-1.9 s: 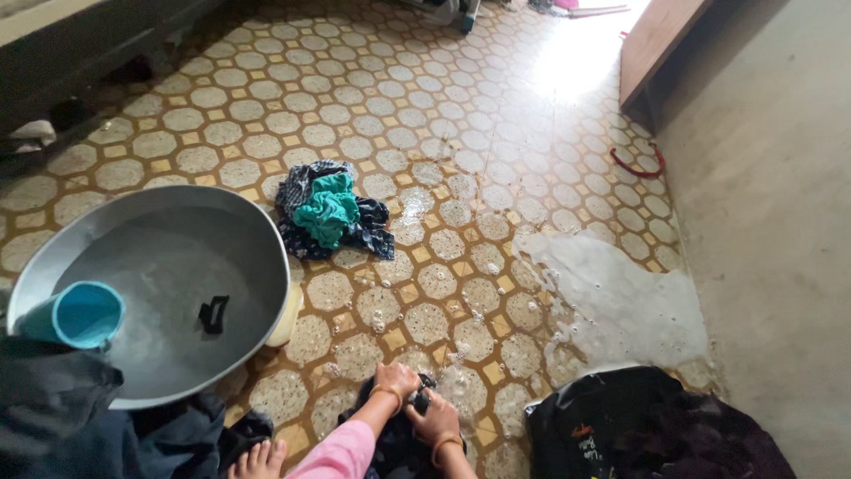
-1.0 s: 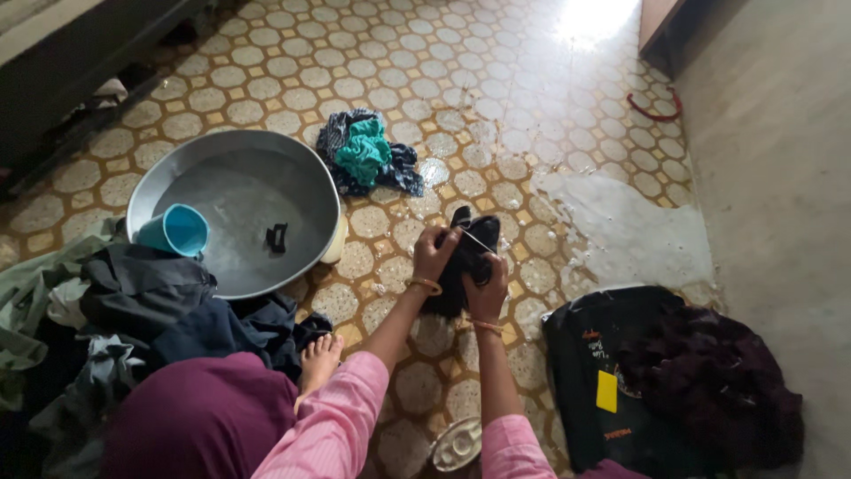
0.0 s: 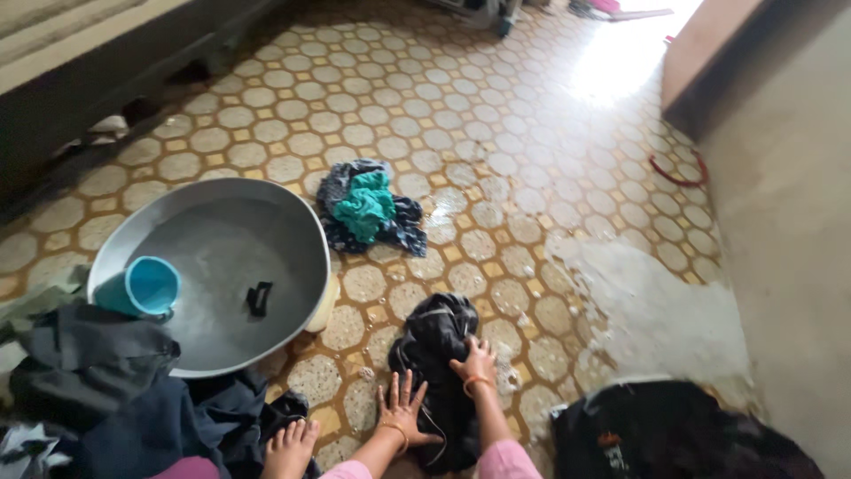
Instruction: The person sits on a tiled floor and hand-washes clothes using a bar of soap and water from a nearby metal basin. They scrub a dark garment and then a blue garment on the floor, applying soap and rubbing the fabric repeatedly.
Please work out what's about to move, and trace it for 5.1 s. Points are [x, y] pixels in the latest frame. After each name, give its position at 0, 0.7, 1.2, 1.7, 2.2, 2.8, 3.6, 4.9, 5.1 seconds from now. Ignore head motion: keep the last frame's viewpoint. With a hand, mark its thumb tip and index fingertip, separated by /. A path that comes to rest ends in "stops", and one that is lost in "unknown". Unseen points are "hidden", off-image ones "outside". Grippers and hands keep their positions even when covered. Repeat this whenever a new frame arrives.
black garment with white piping: [436, 373] [432, 378] [432, 405] [434, 412] [424, 407] [509, 365] [443, 398] [453, 391] [451, 405]
left hand: [439, 443]/[423, 378] [391, 277]/[385, 240] [353, 274]/[344, 257] [444, 412]/[447, 395] [444, 449]/[436, 406] [468, 303]/[493, 300] [394, 332]/[380, 330] [432, 333]/[422, 321] [452, 397]/[449, 369]
right hand: [443, 363]/[464, 337] [449, 365]/[482, 362] [451, 385]/[475, 373] [384, 453]/[387, 449] [464, 419]/[470, 423] [552, 395]/[535, 372] [546, 415]/[529, 425] [487, 351]/[491, 350] [457, 381]/[469, 378]

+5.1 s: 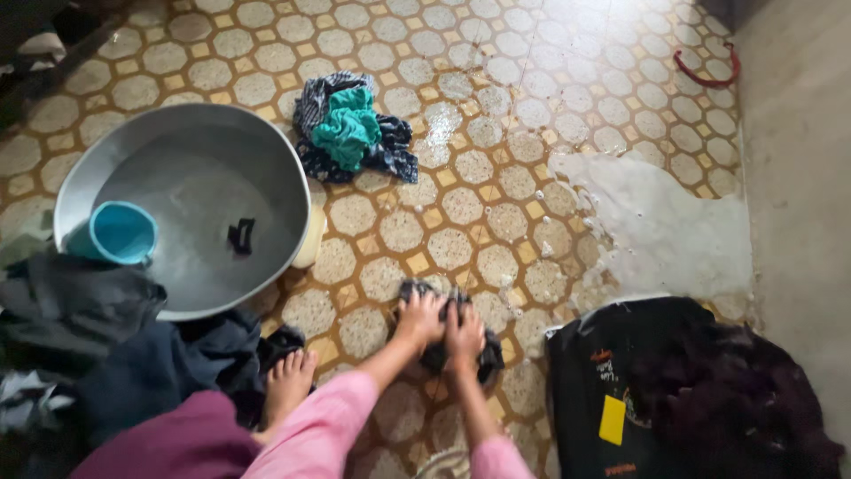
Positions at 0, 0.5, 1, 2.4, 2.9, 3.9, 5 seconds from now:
black garment with white piping: [445, 333] [444, 356] [418, 368] [336, 155] stops
left hand: [446, 325]/[443, 298] [448, 317]/[440, 316] [413, 312]/[407, 318] [356, 224]/[346, 218] [235, 244]/[238, 253] [476, 167]/[463, 141] [320, 133]/[297, 108]
right hand: [451, 309]/[463, 306] [451, 308]/[459, 316] [451, 331]/[453, 339] [458, 307]/[462, 291] [445, 308]/[450, 297] [463, 274]/[463, 273] [458, 280]/[451, 277]

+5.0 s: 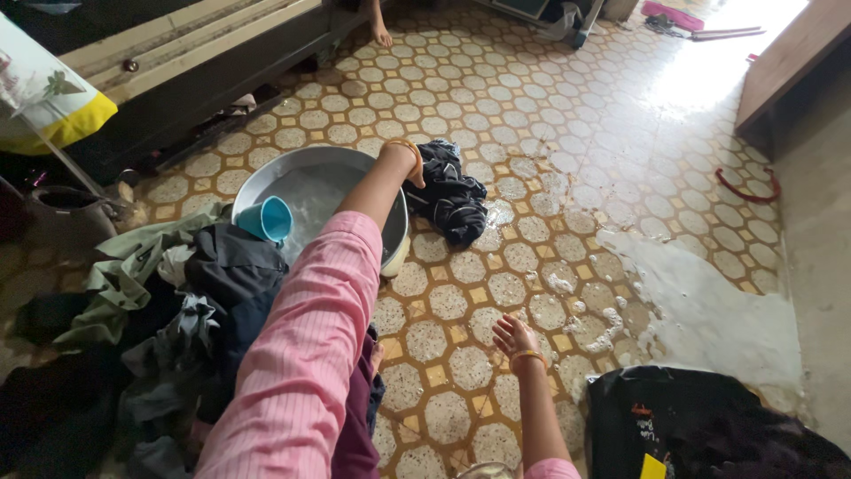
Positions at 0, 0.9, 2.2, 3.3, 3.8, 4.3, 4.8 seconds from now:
left hand: [423, 187]/[408, 171] [438, 79]/[423, 78] [443, 99]/[441, 104] [445, 99]/[441, 111] [448, 105]/[447, 115] [453, 110]/[451, 117] [453, 104]/[454, 118]
right hand: [509, 314]/[503, 314] [513, 314]/[504, 312] [510, 318]/[502, 317] [507, 319]/[499, 318] [510, 308]/[498, 307] [492, 349]/[511, 311] [505, 302]/[493, 303]

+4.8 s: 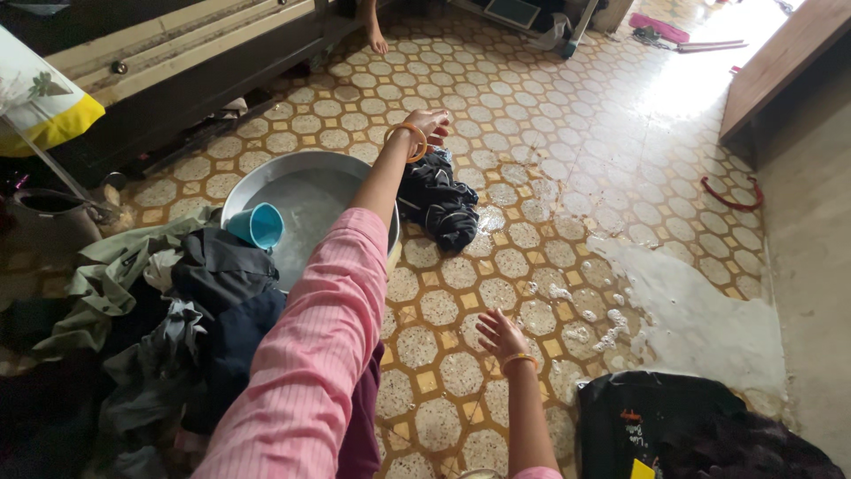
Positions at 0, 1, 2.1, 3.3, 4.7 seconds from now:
bright blue garment: hidden [415, 30] [454, 213] [501, 298] [611, 339]
left hand: [447, 112]/[447, 126] [421, 75]/[427, 98] [459, 289]/[459, 277] [553, 290]/[565, 275] [517, 305]/[523, 289]
right hand: [499, 310]/[486, 311] [510, 313]/[498, 311] [484, 423]/[516, 374] [556, 331]/[547, 329] [769, 241]/[755, 256]

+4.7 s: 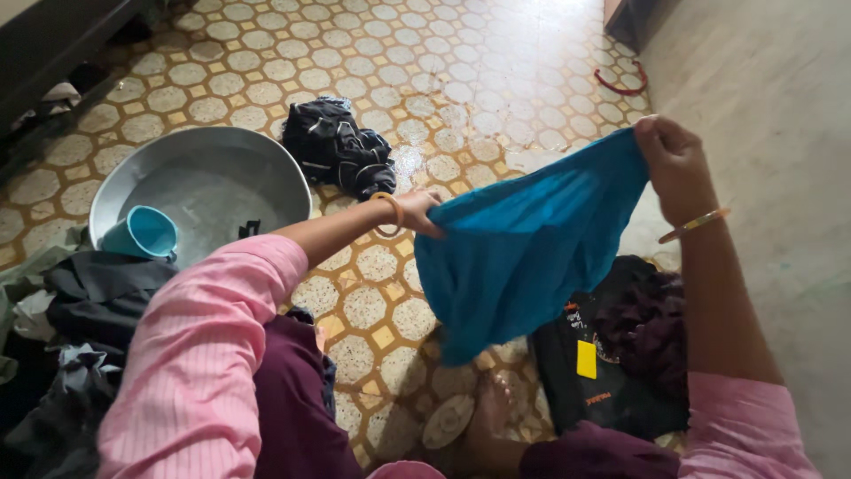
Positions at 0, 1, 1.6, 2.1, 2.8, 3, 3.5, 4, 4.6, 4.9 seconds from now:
bright blue garment: [529, 246] [489, 214] [490, 218] [477, 110] [435, 221] [436, 220] [433, 211] [430, 225] stops
left hand: [442, 237]/[445, 220] [418, 101]/[408, 97] [435, 123]/[426, 117] [407, 47]/[393, 34] [405, 345]/[404, 335] [392, 302]/[389, 296] [398, 292]/[391, 280] [387, 336]/[374, 334] [402, 300]/[404, 289] [419, 299]/[417, 272]
right hand: [641, 124]/[632, 141] [633, 149]/[628, 160] [642, 136]/[652, 142] [634, 110]/[626, 103] [489, 283]/[491, 287] [443, 308]/[446, 305] [433, 284]/[423, 290] [430, 301]/[429, 297] [448, 287]/[452, 280] [476, 259]/[475, 260]

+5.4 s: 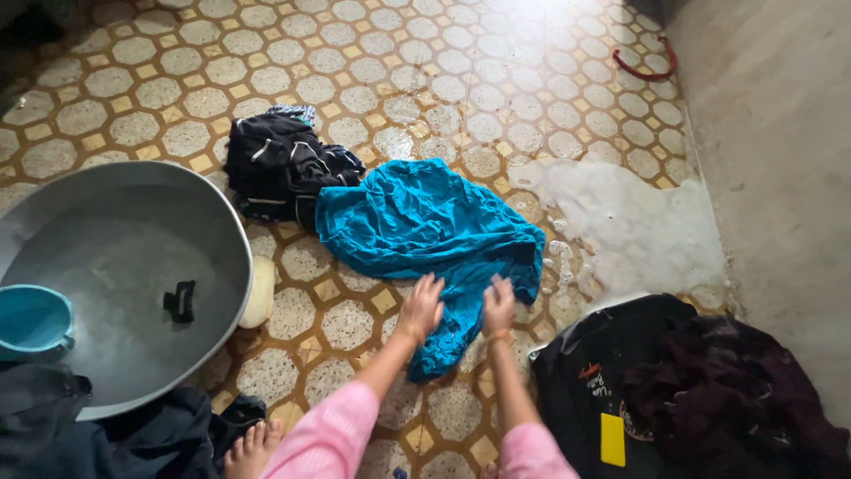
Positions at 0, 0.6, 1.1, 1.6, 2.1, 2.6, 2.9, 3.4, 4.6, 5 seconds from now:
bright blue garment: [439, 239] [440, 259] [434, 262] [434, 256] [444, 254] [432, 264] [432, 264] [432, 264] [431, 252] [432, 252]
yellow soap bar: [612, 439] [612, 439] [612, 439] [611, 422] [538, 342] [403, 370] [403, 370] [403, 370] hidden hidden
left hand: [444, 309]/[441, 283] [426, 385]/[418, 380] [396, 402]/[390, 382] outside/[403, 393] [413, 462]/[411, 389] [214, 278]/[220, 283] [214, 297]/[230, 300] [315, 275]/[323, 274] [401, 416]/[377, 381] [392, 413]/[377, 376]
right hand: [486, 284]/[493, 269] [422, 402]/[428, 383] [570, 367]/[577, 365] [590, 424]/[614, 426] [519, 356]/[528, 336] [433, 369]/[447, 347] [453, 356]/[439, 351] [439, 338]/[433, 336] [448, 327]/[444, 311] [415, 378]/[409, 356]

